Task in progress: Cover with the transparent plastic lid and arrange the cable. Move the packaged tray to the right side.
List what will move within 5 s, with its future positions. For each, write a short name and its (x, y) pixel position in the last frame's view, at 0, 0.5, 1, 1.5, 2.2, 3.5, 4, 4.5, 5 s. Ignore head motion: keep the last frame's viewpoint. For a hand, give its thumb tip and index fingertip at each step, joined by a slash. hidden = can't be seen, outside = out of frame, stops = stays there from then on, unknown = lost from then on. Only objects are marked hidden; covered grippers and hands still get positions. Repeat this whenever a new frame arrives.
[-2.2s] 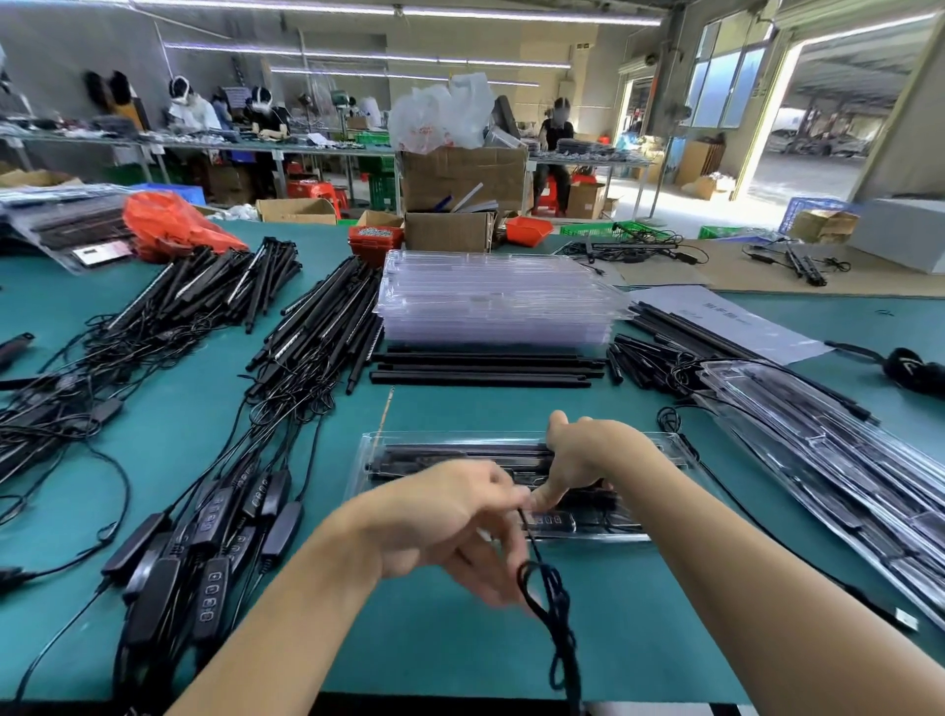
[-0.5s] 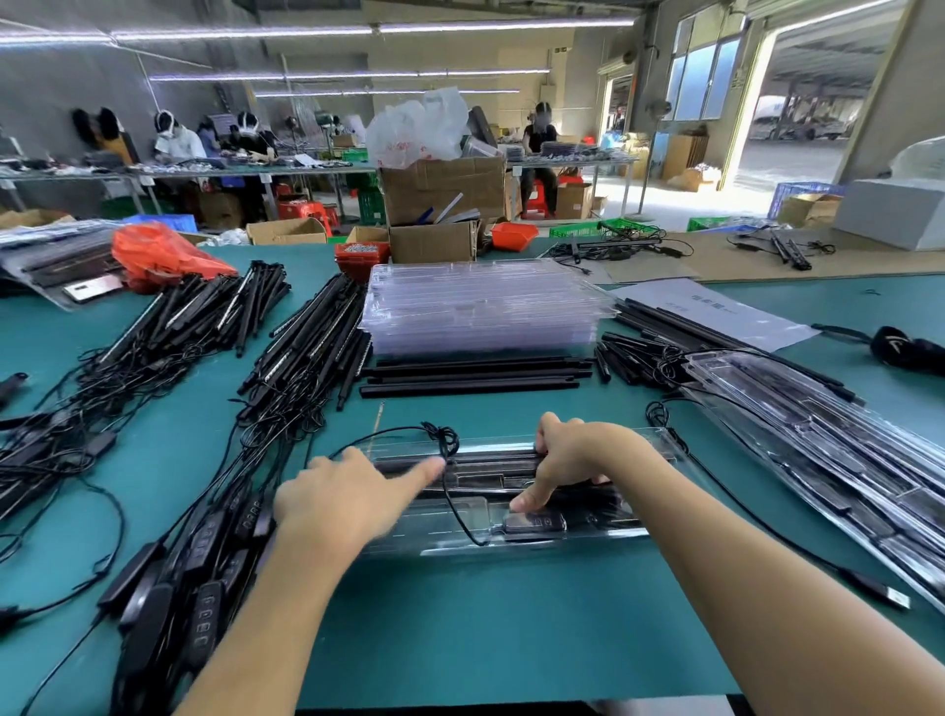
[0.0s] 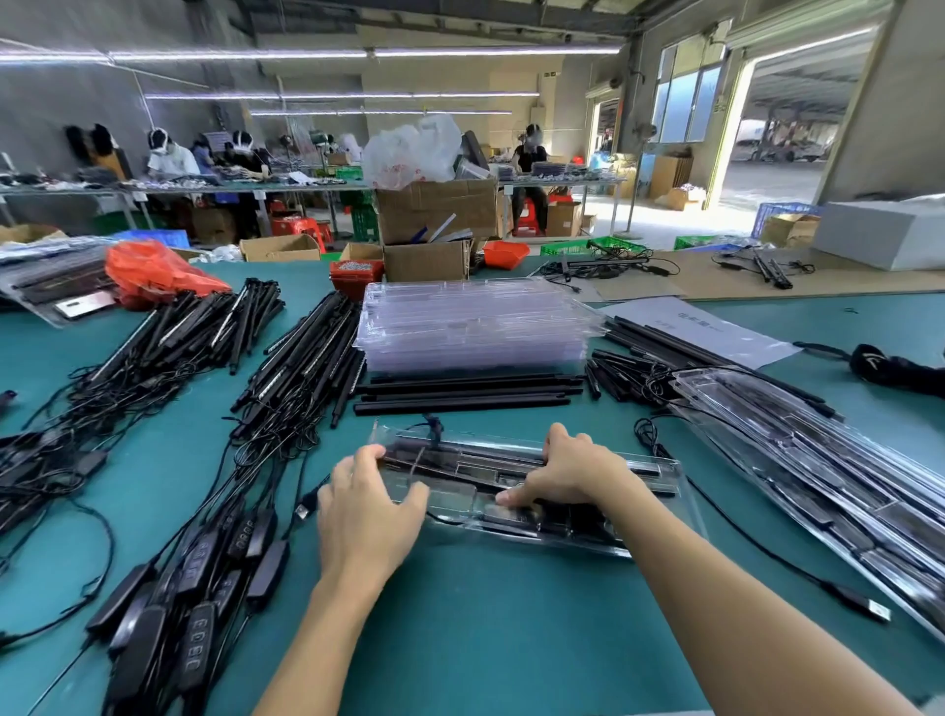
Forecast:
clear blister pack filled with black lamp parts: (524, 492) (531, 491) (544, 531) (548, 542) (599, 470) (607, 484) (766, 362) (795, 436) (775, 433)
black bundled USB cable: (433, 430) (407, 424) (372, 443) (371, 442) (372, 428) hidden (546, 313) (592, 416) (590, 413)
left hand: (417, 482)/(377, 448) (427, 459)/(356, 445) (352, 482)/(337, 445) (339, 473)/(330, 446) (357, 464)/(356, 444) (333, 465)/(333, 460) (365, 462)/(357, 447) (376, 468)/(374, 455) (381, 470)/(382, 457)
right hand: (494, 499)/(549, 449) (506, 465)/(547, 454) (439, 544)/(408, 598) (465, 505)/(443, 528) (484, 468)/(457, 492) (535, 463)/(512, 481) (719, 327)/(718, 331) (803, 413)/(744, 414) (768, 410)/(718, 398)

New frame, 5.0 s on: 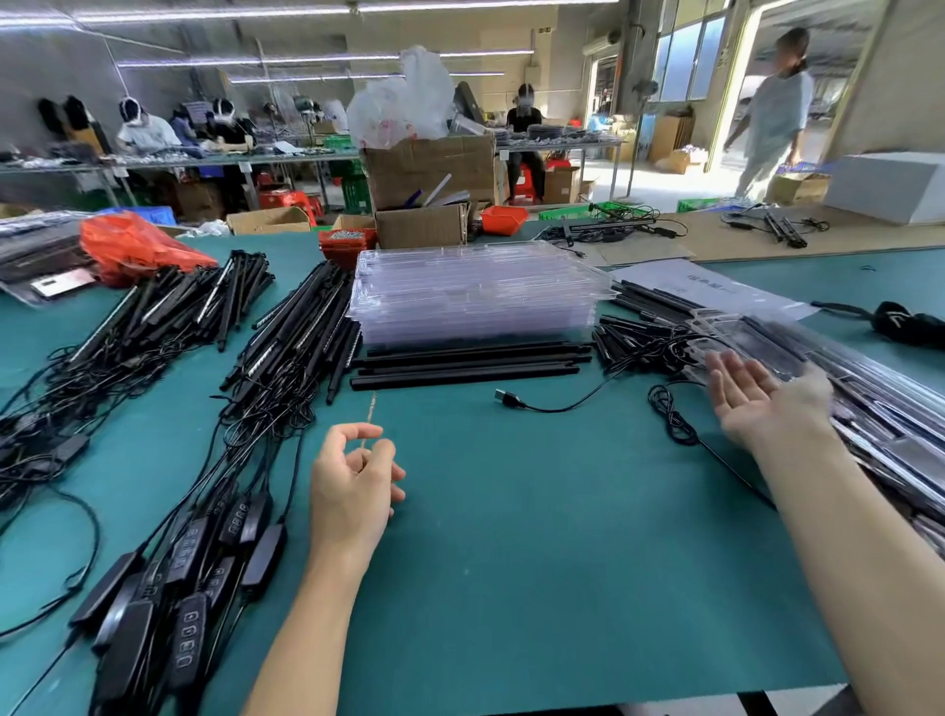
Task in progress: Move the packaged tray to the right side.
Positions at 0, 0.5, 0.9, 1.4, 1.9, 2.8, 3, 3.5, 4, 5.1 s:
black bundled USB cable: (602, 381) (537, 410) (636, 406) (641, 378) (645, 382) (639, 365) (639, 365) (639, 365) (639, 365) hidden
clear plastic clamshell tray: hidden hidden hidden hidden hidden (489, 257) (488, 257) (492, 258) (484, 262) (662, 431)
left hand: (382, 447)/(383, 433) (388, 450)/(393, 446) (391, 447)/(396, 447) (395, 449)/(398, 452) (396, 449)/(402, 452) (401, 302)/(396, 284) (392, 309)/(384, 301) (392, 306)/(394, 312) (394, 303)/(390, 302) (521, 612)/(522, 556)
right hand: (798, 372)/(743, 361) (545, 413)/(550, 413) (651, 391)/(665, 397) (661, 398)/(678, 402) (660, 399)/(668, 411) (636, 393)/(641, 394) (627, 387)/(625, 402) (607, 387)/(611, 409) (599, 385)/(605, 407) (754, 378)/(678, 364)

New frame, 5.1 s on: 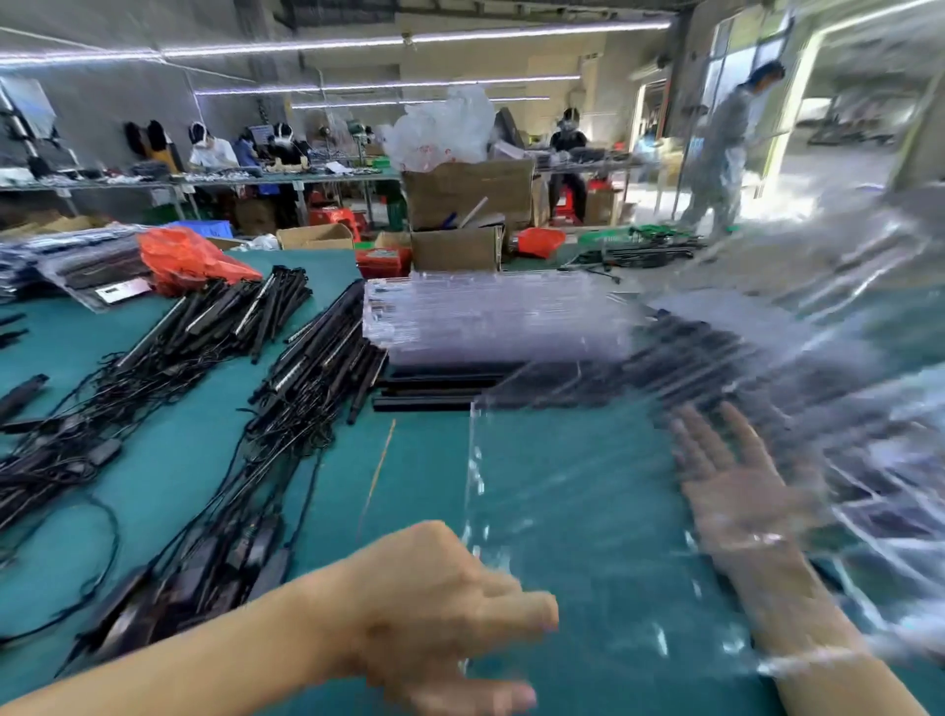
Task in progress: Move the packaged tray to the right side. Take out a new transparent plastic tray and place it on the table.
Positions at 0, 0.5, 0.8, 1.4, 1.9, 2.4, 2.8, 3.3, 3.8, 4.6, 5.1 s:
clear plastic clamshell tray: (694, 487) (564, 555) (555, 535) (554, 550) (531, 550) (533, 551) (530, 549) stops
long black rod: hidden hidden hidden (487, 407) (487, 407) (487, 407) (487, 407) (487, 407) (487, 407) (487, 414) (473, 504)
small black pointed stake: hidden hidden hidden hidden hidden hidden hidden hidden (616, 350) (588, 404) (633, 435)
left hand: (522, 683)/(528, 617) (478, 528)/(475, 463) (469, 518)/(468, 458) (455, 514)/(429, 452) (414, 495)/(405, 469) (445, 437)/(441, 398) (444, 436)/(450, 393) (444, 441)/(447, 396) (442, 440)/(432, 396) (418, 413)/(412, 387) (337, 395)/(362, 394)

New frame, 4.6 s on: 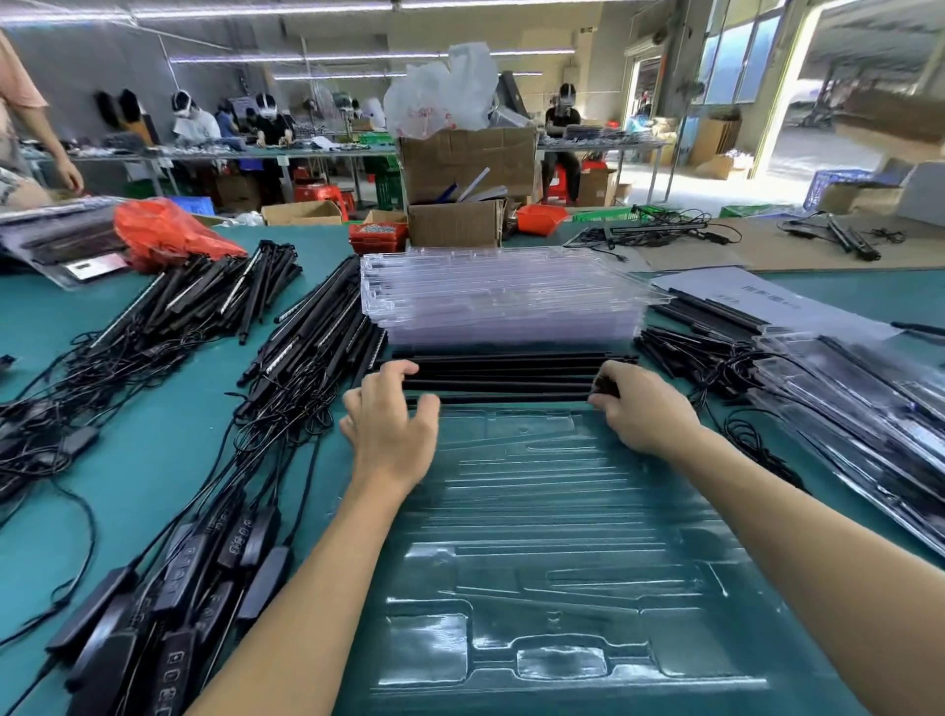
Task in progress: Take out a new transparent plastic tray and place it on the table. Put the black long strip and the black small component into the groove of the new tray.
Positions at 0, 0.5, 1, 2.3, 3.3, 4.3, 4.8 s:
clear plastic clamshell tray: (543, 539) (543, 539) (543, 539) (541, 534) (548, 510) (537, 519) (542, 514)
long black rod: (502, 396) (495, 494) (513, 512) (554, 535) (545, 508) stops
small black pointed stake: (607, 385) (662, 418) (678, 461) (674, 476) (763, 423) (602, 550) (614, 547)
left hand: (429, 396)/(420, 368) (341, 376)/(369, 375) (431, 403)/(437, 433) (487, 520)/(462, 452) (468, 477)/(446, 428) (470, 479)/(456, 438) (473, 480)/(451, 434)
right hand: (590, 390)/(597, 394) (618, 423)/(660, 450) (640, 450)/(674, 469) (642, 468)/(676, 477) (805, 360)/(750, 403) (610, 552)/(613, 543) (672, 467)/(671, 460)

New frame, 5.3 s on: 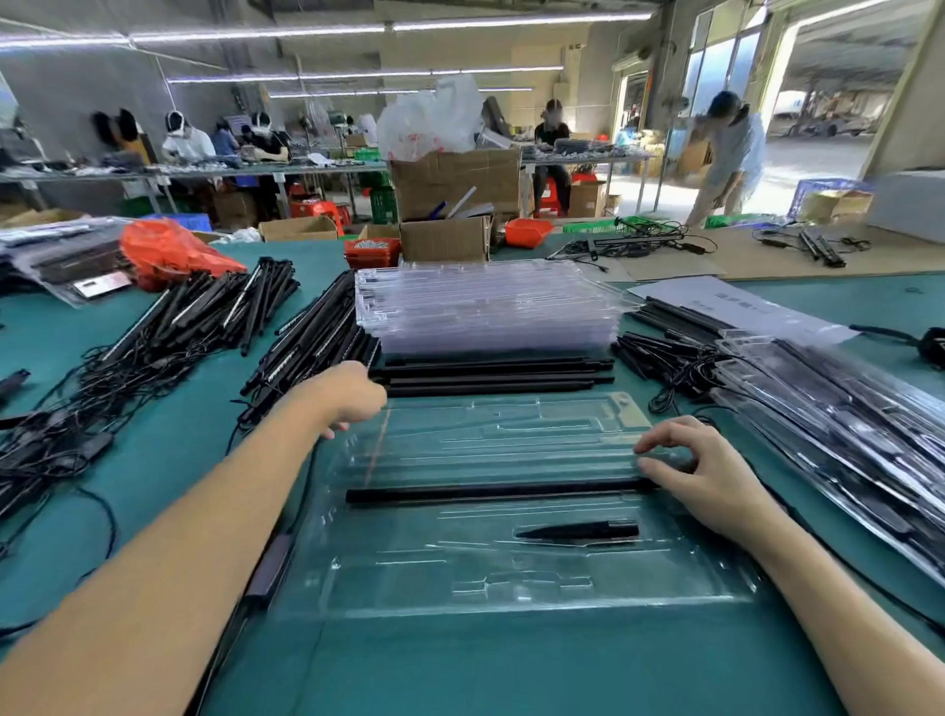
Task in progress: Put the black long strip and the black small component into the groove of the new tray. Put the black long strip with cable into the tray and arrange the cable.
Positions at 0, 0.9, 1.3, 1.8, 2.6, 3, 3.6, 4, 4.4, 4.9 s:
black light bar with cable and controller: (354, 354) (361, 360) (355, 361) (341, 357) (252, 174) (567, 262) (634, 366) (628, 407) (620, 427) (613, 431)
left hand: (374, 399)/(367, 405) (350, 391)/(332, 410) (352, 392)/(330, 405) (320, 370)/(326, 393) (280, 321)/(299, 379) (460, 379)/(475, 431) (527, 482)/(515, 505) (526, 480)/(523, 506) (410, 477)/(393, 437) (199, 394)/(232, 417)
right hand: (634, 465)/(635, 459) (633, 467)/(634, 462) (633, 466)/(632, 462) (634, 464)/(633, 463) (635, 462)/(634, 462) (662, 433)/(656, 433) (645, 440)/(624, 394) (589, 411)/(594, 415) (600, 424)/(597, 420) (592, 427)/(584, 424)

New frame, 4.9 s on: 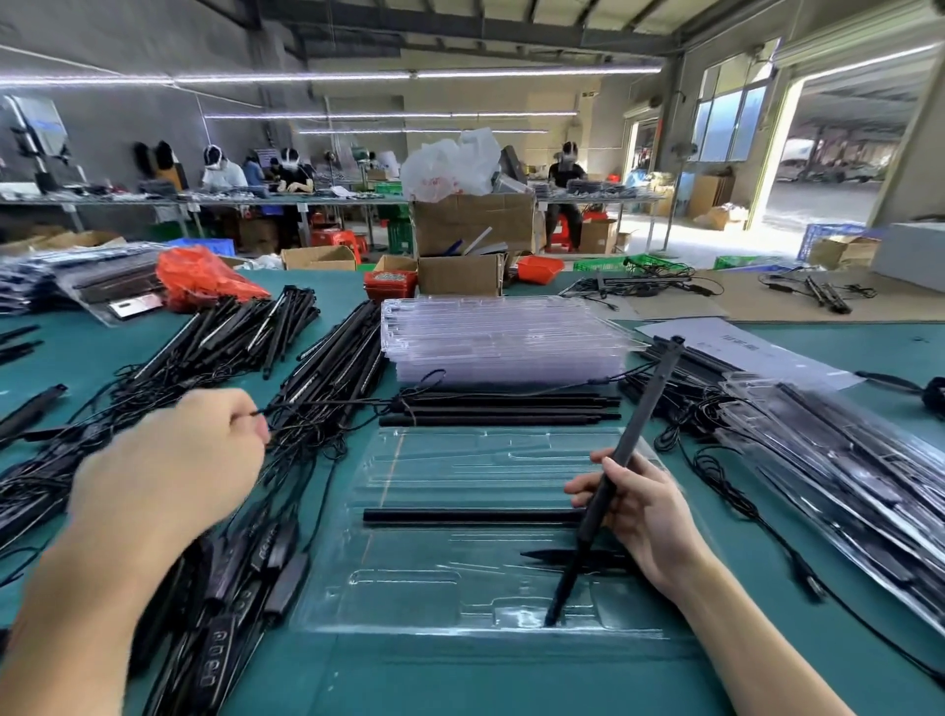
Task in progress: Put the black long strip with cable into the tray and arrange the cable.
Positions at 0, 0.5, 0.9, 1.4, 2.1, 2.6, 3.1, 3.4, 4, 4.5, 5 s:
black light bar with cable and controller: (620, 465) (626, 464) (635, 459) (631, 460) (635, 458) (606, 423) (586, 418) (594, 418) (557, 426) (521, 440) (590, 397)
left hand: (238, 413)/(265, 436) (355, 409)/(367, 420) (317, 579)/(304, 578) (367, 428)/(356, 437) (621, 322)/(613, 324) (572, 347)/(559, 351) (460, 558)/(420, 556) (409, 590)/(406, 583) (394, 595)/(391, 584) (431, 524)/(423, 492) (424, 535)/(418, 526)
right hand: (600, 460)/(593, 457) (605, 459)/(602, 458) (611, 457)/(610, 456) (608, 457)/(605, 458) (612, 463)/(605, 451) (545, 448)/(537, 423) (538, 416)/(548, 415) (543, 418)/(557, 417) (503, 441)/(522, 433) (447, 476)/(467, 473) (515, 402)/(516, 409)

